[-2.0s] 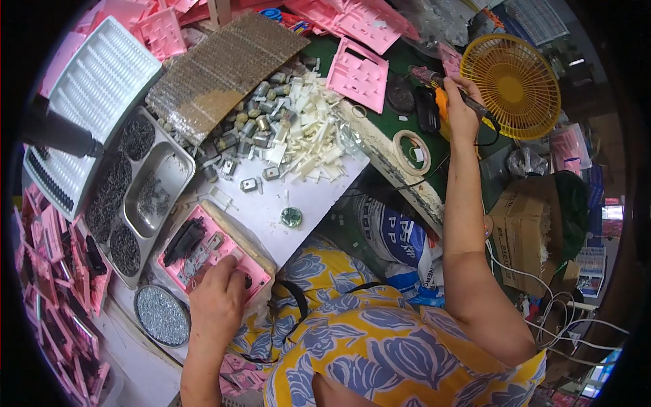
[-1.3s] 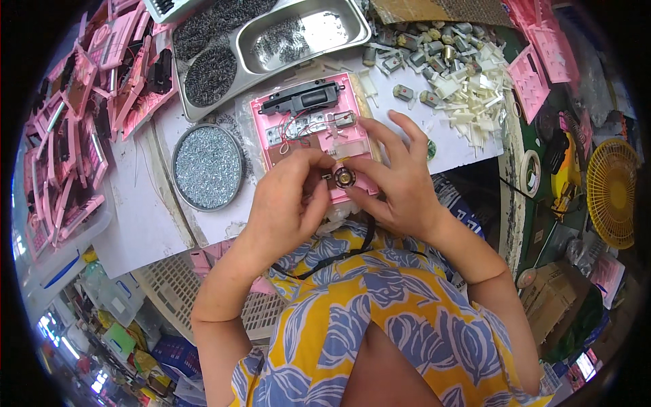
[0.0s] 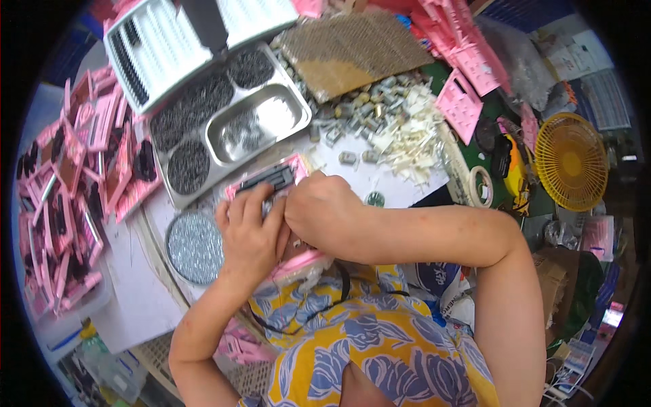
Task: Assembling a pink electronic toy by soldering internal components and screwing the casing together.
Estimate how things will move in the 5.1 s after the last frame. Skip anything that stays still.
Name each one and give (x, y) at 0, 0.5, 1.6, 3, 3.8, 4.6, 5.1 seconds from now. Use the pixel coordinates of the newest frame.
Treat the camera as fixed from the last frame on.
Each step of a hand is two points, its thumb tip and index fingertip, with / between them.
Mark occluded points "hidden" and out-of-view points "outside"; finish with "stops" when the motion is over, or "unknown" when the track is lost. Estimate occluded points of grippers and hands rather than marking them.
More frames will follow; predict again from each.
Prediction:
pink plastic back cover: hidden hidden (208, 188) (231, 192) (372, 123) (278, 194) (278, 222)
left hand: (284, 225)/(280, 199) (278, 262)/(288, 212) (176, 232)/(175, 201) (204, 230)/(195, 201) (317, 235)/(304, 193) (292, 226)/(243, 173) (263, 241)/(235, 212)
right hand: (306, 224)/(306, 217) (461, 60)/(461, 55) (307, 189)/(317, 184) (339, 175)/(327, 152) (431, 127)/(410, 101) (343, 200)/(348, 142) (324, 228)/(310, 184)

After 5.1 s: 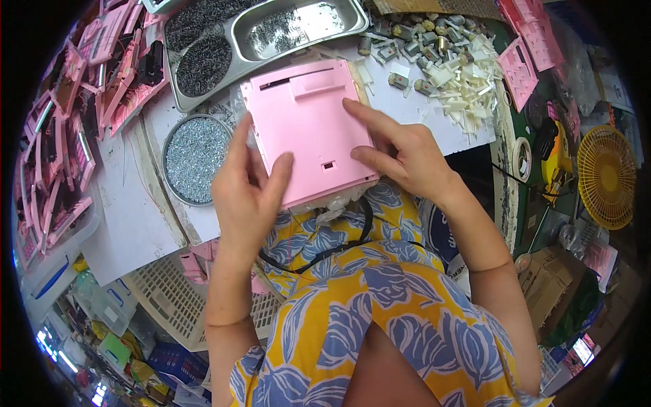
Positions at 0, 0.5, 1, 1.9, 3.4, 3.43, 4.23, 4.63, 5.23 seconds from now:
gray electric screwdriver: hidden hidden outside (537, 118) (542, 180) (544, 182) (490, 100) (523, 103) (518, 135)
left hand: (282, 156)/(253, 118) (233, 176)/(225, 154) (193, 149)/(186, 159) (318, 165)/(309, 166) (359, 180)/(356, 173) (360, 181)/(358, 174) (213, 152)/(208, 153) (301, 175)/(293, 169) (329, 175)/(325, 166)
right hand: (359, 153)/(353, 98) (384, 144)/(374, 112) outside (522, 168)/outside (470, 217)/(468, 158) (479, 220)/(473, 158) (369, 105)/(393, 88) (492, 114)/(459, 53) (464, 164)/(446, 96)

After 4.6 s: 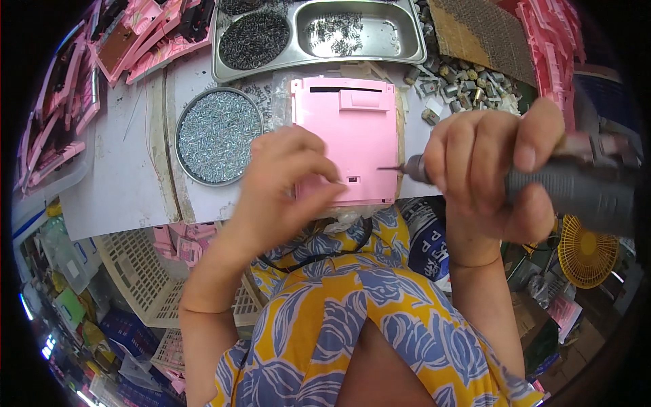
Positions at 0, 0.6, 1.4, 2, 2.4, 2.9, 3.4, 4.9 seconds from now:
gray electric screwdriver: (549, 185) (541, 209) (500, 50) (492, 94) (428, 104) (414, 97) (430, 24) outside
left hand: (327, 182)/(322, 174) (353, 188)/(356, 180) (218, 122)/(209, 132) (289, 160)/(280, 157) (294, 164)/(284, 163) (298, 172)/(288, 166) (295, 168)/(286, 160) (302, 166)/(297, 156)
right hand: (543, 204)/(531, 148) (529, 234)/(518, 179) (411, 46)/(421, 44) (491, 71)/(418, 5) (257, 140)/(291, 64) (230, 162)/(270, 94) (359, 18)/outside (275, 41)/(286, 26)

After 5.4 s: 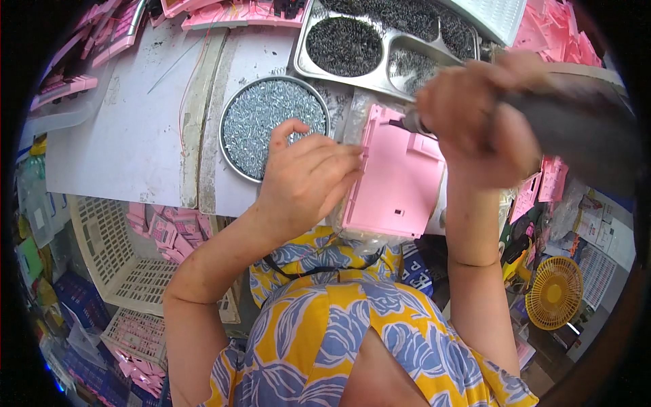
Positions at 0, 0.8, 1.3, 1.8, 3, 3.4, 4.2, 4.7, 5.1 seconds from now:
pink plastic back cover: (396, 175) (396, 175) (396, 175) (396, 175) (176, 268) hidden hidden hidden hidden
gray electric screwdriver: (544, 124) (507, 138) (537, 216) (493, 259) (529, 191) (566, 164) hidden hidden (500, 118)
pink toy casing with circuit board: hidden hidden hidden hidden hidden outside (390, 179) (395, 176) (400, 176)
left hand: (359, 177)/(360, 166) (326, 164)/(307, 173) (359, 180)/(363, 174) (316, 195)/(338, 173) (176, 279)/(182, 269) (152, 44)/(150, 47) (338, 190)/(323, 196) (345, 190)/(327, 192) (379, 267)/(396, 258)
right hand: (496, 121)/(494, 72) (395, 137)/(420, 126) (493, 235)/(486, 182) (410, 277)/(427, 237) (591, 224)/(587, 196) (563, 192)/(565, 115) (423, 211)/(425, 203) (432, 187)/(437, 187) (408, 271)/(415, 241)

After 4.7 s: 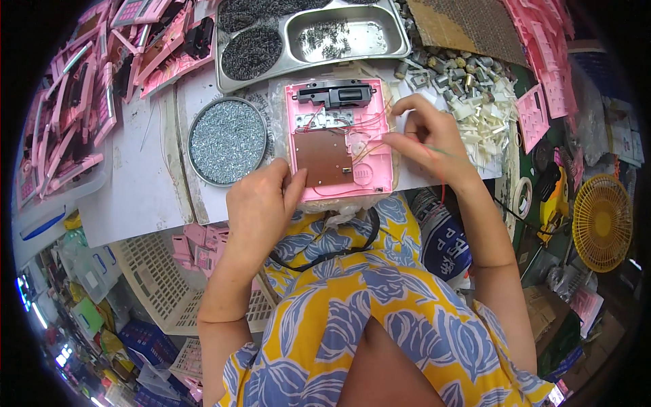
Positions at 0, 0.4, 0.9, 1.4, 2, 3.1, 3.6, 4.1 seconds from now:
small round speaker: hidden hidden hidden hidden hidden (387, 163) (359, 171) (363, 174)
left hand: (300, 172)/(285, 179) (363, 236)/(376, 221) (290, 200)/(281, 206) (312, 210)/(310, 196) (316, 214)/(315, 203) (306, 215)/(315, 199) (306, 212)/(314, 196) (297, 218)/(311, 198)
right hand: (387, 136)/(398, 134) (380, 230)/(372, 195) (334, 207)/(327, 190) (325, 218)/(323, 204) outside (402, 163)/(402, 149) (363, 182)/(372, 172) (417, 110)/(422, 99)

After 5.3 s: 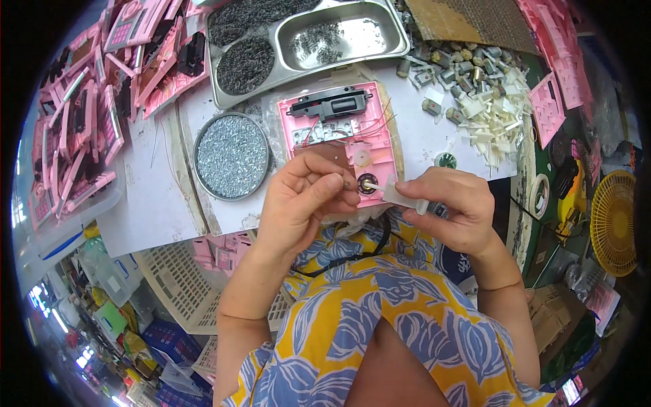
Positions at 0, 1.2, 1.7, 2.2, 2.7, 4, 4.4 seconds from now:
white plastic latch: (404, 196) (425, 167) (375, 159) (362, 150) (379, 156) stops
small metal motor: hidden hidden hidden hidden hidden (490, 155) (455, 162)
left hand: (331, 177)/(333, 171) (365, 173)/(360, 166) (349, 190)/(343, 180) (351, 194)/(351, 182) (349, 201)/(355, 179) outside outside
right hand: (406, 214)/(402, 188) (432, 178)/(429, 156) (394, 164)/(383, 147) (381, 169)/(373, 151) (441, 126)/(449, 109) (490, 169)/(488, 132) (458, 176)/(454, 147)

